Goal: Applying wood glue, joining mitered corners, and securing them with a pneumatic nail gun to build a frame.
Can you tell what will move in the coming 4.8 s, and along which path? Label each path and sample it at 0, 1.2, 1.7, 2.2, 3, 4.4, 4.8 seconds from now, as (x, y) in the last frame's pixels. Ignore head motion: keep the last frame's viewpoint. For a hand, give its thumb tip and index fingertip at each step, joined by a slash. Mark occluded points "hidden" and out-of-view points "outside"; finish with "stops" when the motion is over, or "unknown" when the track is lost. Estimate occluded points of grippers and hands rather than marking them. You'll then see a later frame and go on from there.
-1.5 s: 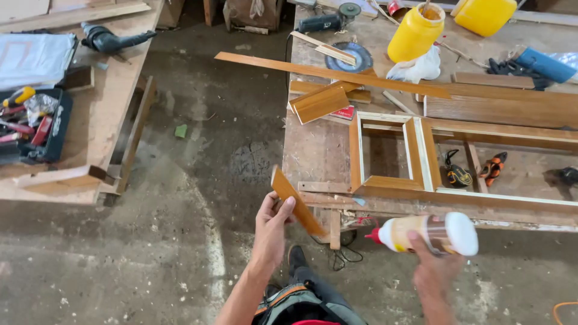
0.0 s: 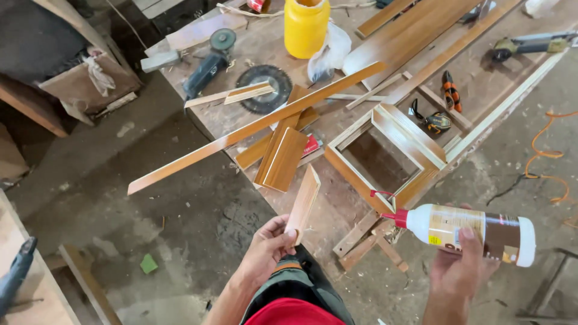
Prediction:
white glue bottle with red nozzle: (465, 232) (454, 170) (449, 165) (449, 164) (448, 168) stops
short mitered wood trim piece: (303, 204) (339, 197) (338, 197) (339, 194) (338, 195) stops
left hand: (293, 233)/(295, 219) (333, 197)/(341, 205) (333, 197)/(339, 209) (332, 194)/(341, 203) (332, 194)/(340, 203) (330, 194)/(337, 203) (330, 192)/(335, 203)
right hand: (465, 233)/(488, 216) (447, 171)/(469, 157) (440, 164)/(462, 152) (439, 163)/(460, 153) (440, 167)/(460, 159) stops

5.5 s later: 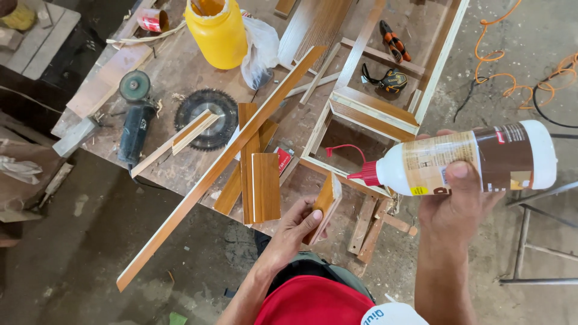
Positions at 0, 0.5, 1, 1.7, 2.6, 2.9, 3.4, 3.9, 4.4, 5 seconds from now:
white glue bottle with red nozzle: (461, 163) (473, 165) (454, 153) (446, 159) (432, 159) (429, 161) (426, 167) (421, 170) (421, 176) (414, 180)
short mitered wood trim piece: (323, 209) (299, 196) (298, 183) (319, 199) (327, 201) (326, 202) (317, 190) (305, 178) (291, 167) (285, 163)
left hand: (319, 212)/(326, 203) (302, 203)/(306, 180) (308, 208)/(306, 195) (317, 214)/(317, 197) (326, 217)/(326, 198) (324, 217)/(326, 200) (314, 206)/(316, 189) (302, 193)/(303, 180) (286, 183)/(291, 175) (284, 179)/(288, 172)
right hand: (454, 163)/(474, 141) (470, 160)/(479, 141) (451, 151)/(461, 132) (440, 167)/(463, 131) (423, 165)/(445, 129) (420, 166)/(456, 128) (415, 173)/(441, 138) (407, 176)/(435, 147) (406, 182)/(436, 151) (395, 184)/(426, 153)

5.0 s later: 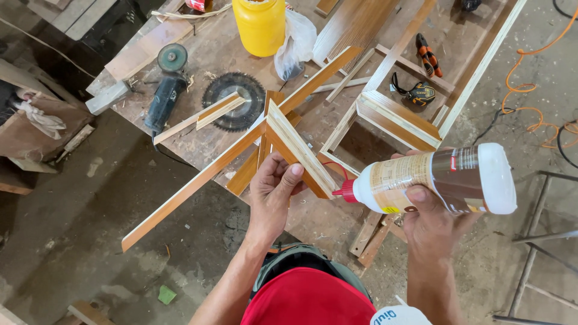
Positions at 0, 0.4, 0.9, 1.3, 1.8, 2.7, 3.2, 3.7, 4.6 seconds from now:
white glue bottle with red nozzle: (431, 182) (432, 172) (438, 158) (444, 147) (443, 153) (498, 142) (449, 72) (444, 65) (443, 63)
short mitered wood trim piece: (300, 151) (311, 158) (321, 169) (328, 179) (328, 185) (287, 206) hidden hidden (350, 118)
left hand: (296, 166)/(302, 160) (306, 174)/(312, 158) (315, 184)/(320, 165) (324, 196)/(328, 175) (329, 200)/(328, 178) (285, 217)/(282, 205) unknown
right hand: (409, 184)/(447, 156) (409, 175)/(446, 148) (421, 164)/(457, 132) (430, 152)/(461, 119) (425, 158)/(461, 125) (536, 136)/(514, 129) (460, 52)/(451, 60) (440, 52)/(457, 56) (354, 130)/(354, 129)

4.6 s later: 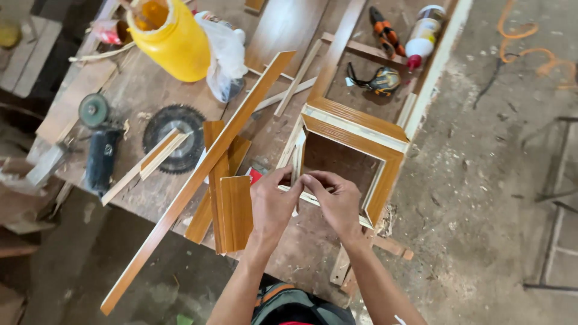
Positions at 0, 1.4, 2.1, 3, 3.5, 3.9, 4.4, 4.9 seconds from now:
short mitered wood trim piece: (298, 167) (302, 159) (303, 159) (298, 160) (298, 159) (299, 160) (294, 158) (296, 149)
left hand: (303, 181)/(292, 167) (292, 192)/(286, 170) (283, 202)/(274, 184) (282, 197)/(278, 184) (282, 198)/(279, 185) (275, 191)/(277, 182) (276, 183)/(276, 177) (276, 188)/(276, 178)
right hand: (307, 181)/(307, 174) (309, 158)/(305, 163) (311, 157)/(304, 157) (306, 156)/(302, 157) (306, 156)/(304, 157) (307, 156)/(305, 157) (290, 174)/(295, 173) (293, 167)/(297, 170)

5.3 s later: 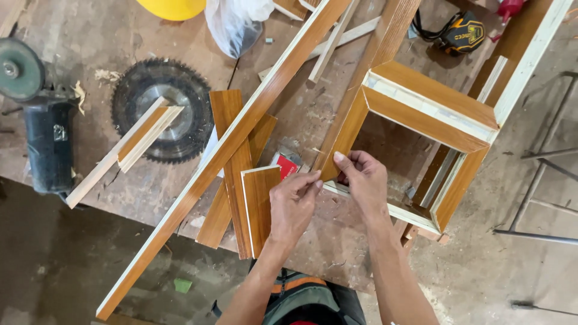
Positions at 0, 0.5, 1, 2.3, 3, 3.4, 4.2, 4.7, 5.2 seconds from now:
short mitered wood trim piece: (345, 135) (351, 129) (351, 129) (351, 129) (353, 127) (355, 127) (353, 127) (353, 109) (327, 107)
left hand: (320, 183)/(318, 172) (360, 140)/(342, 107) (359, 131)/(348, 101) (358, 131)/(348, 100) (360, 126)/(349, 97) (356, 133)/(352, 100) (357, 131)/(351, 98) (359, 120)/(352, 86) (346, 118)/(343, 88)
right hand: (338, 156)/(338, 158) (342, 162)/(339, 157) (341, 162)/(339, 160) (343, 165)/(342, 159) (376, 107)/(365, 112) (367, 97)/(373, 99) (361, 93)/(367, 95) (367, 84)/(366, 87) (432, 273)/(430, 259)

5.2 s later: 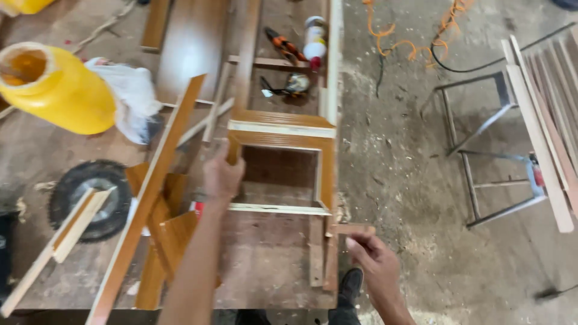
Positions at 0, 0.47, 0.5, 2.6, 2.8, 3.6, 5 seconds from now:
short mitered wood trim piece: (232, 161) (218, 157) (220, 158) (166, 165) (166, 165) (166, 164) (160, 162)
olive-green pneumatic nail gun: hidden outside outside outside outside hidden (126, 63)
left hand: (240, 157)/(227, 138) (232, 160)/(215, 141) (233, 160)/(217, 140) (186, 145)/(183, 155) (170, 140)/(174, 149) (164, 124)/(174, 128) (158, 117)/(168, 124)
right hand: (353, 241)/(350, 235) (408, 251)/(408, 245) (408, 247)/(408, 241) unknown

